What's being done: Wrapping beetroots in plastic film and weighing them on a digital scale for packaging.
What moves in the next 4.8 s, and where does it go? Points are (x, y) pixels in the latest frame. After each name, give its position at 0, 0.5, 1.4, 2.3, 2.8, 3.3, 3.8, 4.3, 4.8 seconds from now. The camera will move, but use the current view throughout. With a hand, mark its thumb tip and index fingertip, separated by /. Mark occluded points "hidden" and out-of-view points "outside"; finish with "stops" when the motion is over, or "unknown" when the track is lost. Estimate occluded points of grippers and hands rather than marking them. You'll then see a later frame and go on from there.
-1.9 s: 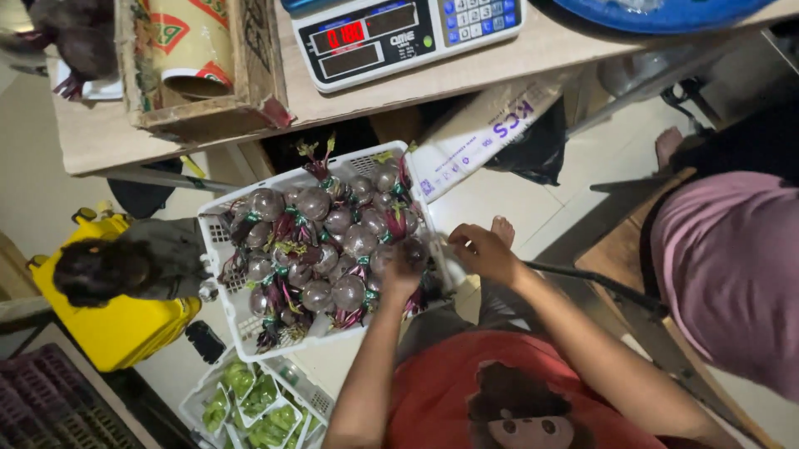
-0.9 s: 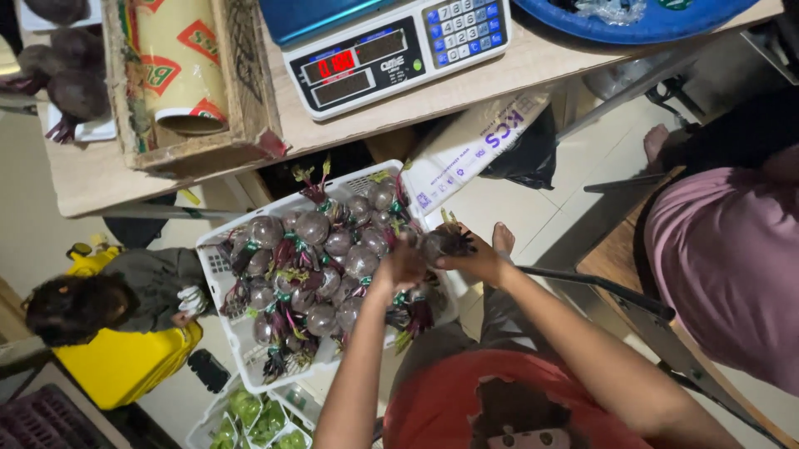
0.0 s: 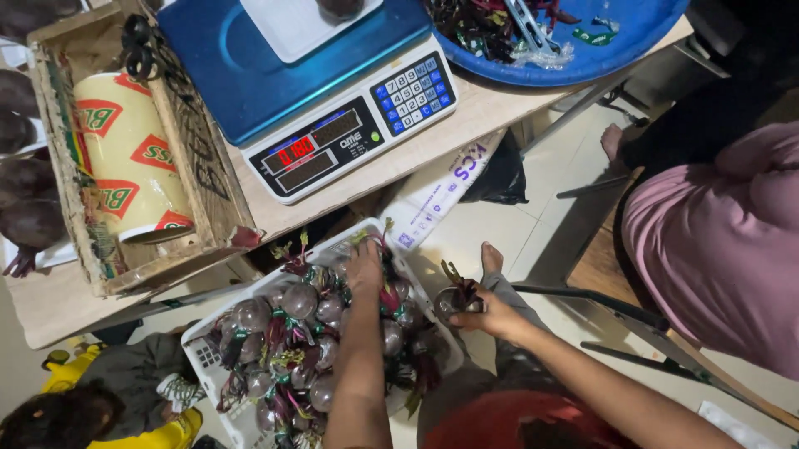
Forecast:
film-wrapped beetroot with dark stalks: (452, 303) (441, 272) (539, 71) hidden hidden hidden hidden outside outside
film-wrapped beetroot with long purple stalks: hidden (349, 281) (482, 12) outside outside outside outside outside outside
left hand: (373, 263)/(370, 245) (375, 290)/(348, 261) outside/(455, 22) outside outside outside outside outside outside
right hand: (448, 319)/(452, 300) (444, 286)/(452, 270) (552, 75)/(546, 59) outside outside outside outside outside outside

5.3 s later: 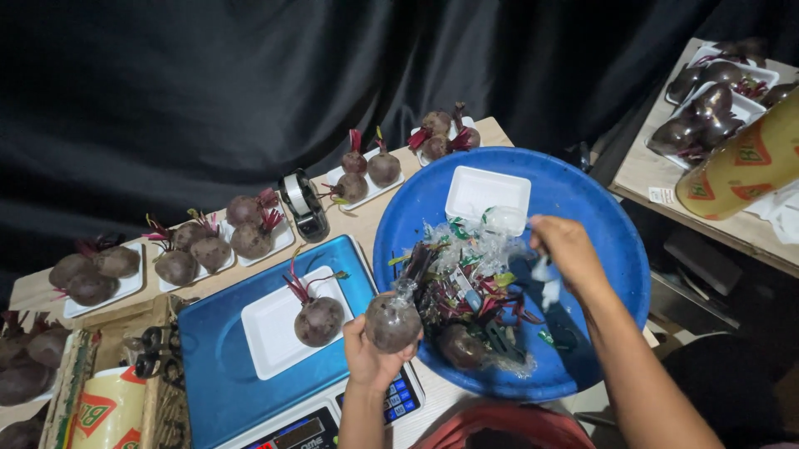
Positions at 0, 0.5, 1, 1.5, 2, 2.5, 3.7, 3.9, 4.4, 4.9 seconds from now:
film-wrapped beetroot with long purple stalks: (392, 322) (421, 316) (441, 328) (389, 300) (396, 309) (390, 306) (399, 306) (398, 306) (393, 305) (383, 297)
strip of green tape: (546, 274) hidden hidden hidden hidden hidden (546, 349) stops
left hand: (366, 316)/(396, 298) (408, 315)/(415, 290) (456, 356)/(445, 296) (379, 310)/(374, 280) (394, 322)/(381, 281) (383, 313)/(376, 276) (411, 316)/(379, 285) (415, 316)/(379, 287) (416, 311)/(384, 291) (385, 309)/(362, 279)
right hand: (533, 224)/(529, 247) (460, 290)/(450, 265) (452, 262)/(458, 267) (444, 280)/(447, 285) (406, 283)/(408, 284) (418, 295)/(420, 302) (423, 278)/(423, 273) (418, 282)/(419, 280) (412, 285)/(415, 274) (435, 290)/(439, 294)

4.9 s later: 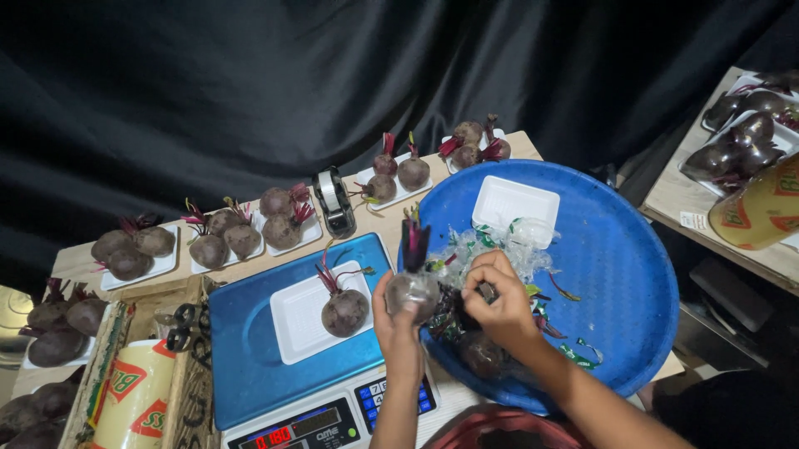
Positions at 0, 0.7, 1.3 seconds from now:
left hand: (413, 306)/(391, 275) (391, 290)/(423, 282) (411, 291)/(411, 270)
right hand: (466, 291)/(470, 295) (521, 257)/(514, 240) (457, 307)/(462, 312)

